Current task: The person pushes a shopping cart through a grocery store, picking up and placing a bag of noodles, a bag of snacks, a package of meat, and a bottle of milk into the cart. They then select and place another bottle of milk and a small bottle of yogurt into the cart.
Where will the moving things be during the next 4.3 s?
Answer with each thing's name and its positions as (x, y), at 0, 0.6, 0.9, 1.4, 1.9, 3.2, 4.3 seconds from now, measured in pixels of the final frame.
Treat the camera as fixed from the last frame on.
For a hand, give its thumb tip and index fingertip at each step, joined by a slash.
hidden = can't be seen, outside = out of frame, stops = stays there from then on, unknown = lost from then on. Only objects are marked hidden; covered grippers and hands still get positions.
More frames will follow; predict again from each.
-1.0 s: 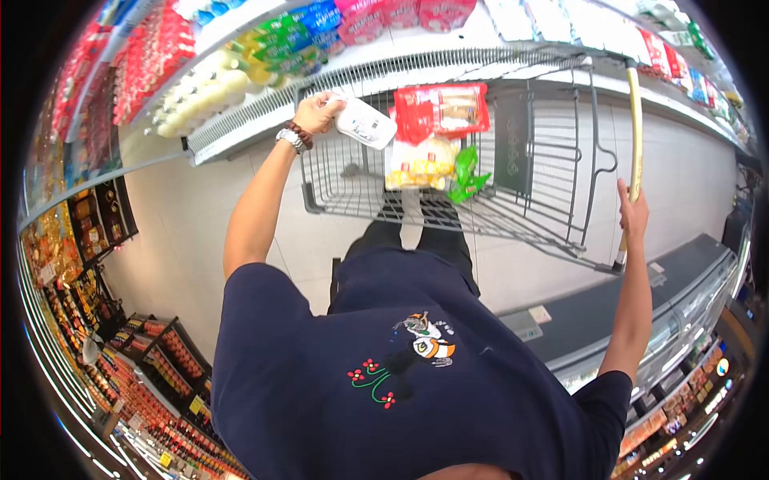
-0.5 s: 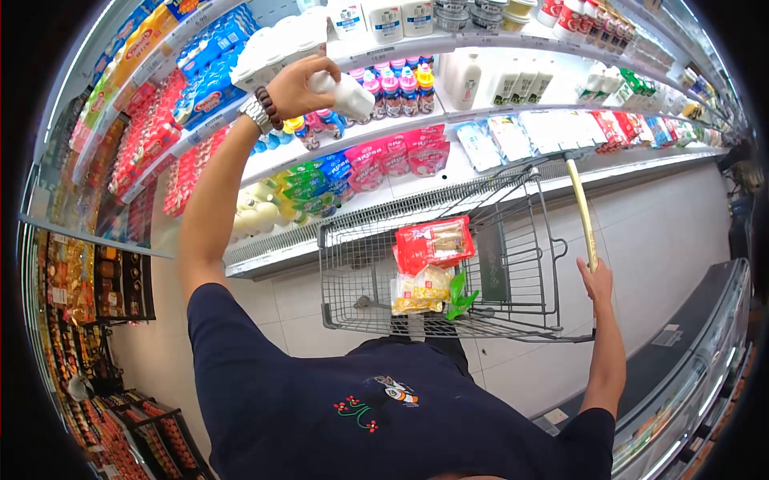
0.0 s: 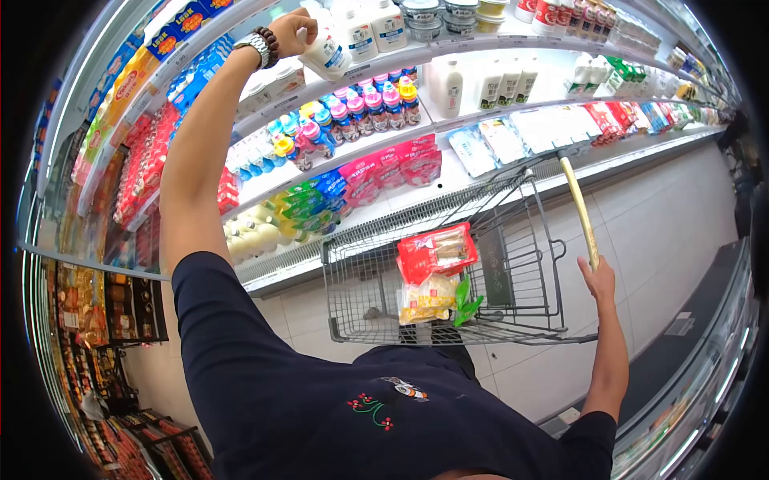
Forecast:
left hand: (299, 44)/(303, 39) (307, 29)/(318, 29) (305, 39)/(299, 18) (319, 57)/(308, 51) (319, 55)/(303, 35) (354, 326)/(328, 329) (359, 318)/(325, 325)
right hand: (580, 258)/(594, 268) (580, 258)/(594, 265) (579, 257)/(594, 264) (579, 258)/(594, 265) (579, 258)/(595, 265) (592, 290)/(597, 300) (594, 291)/(601, 296)

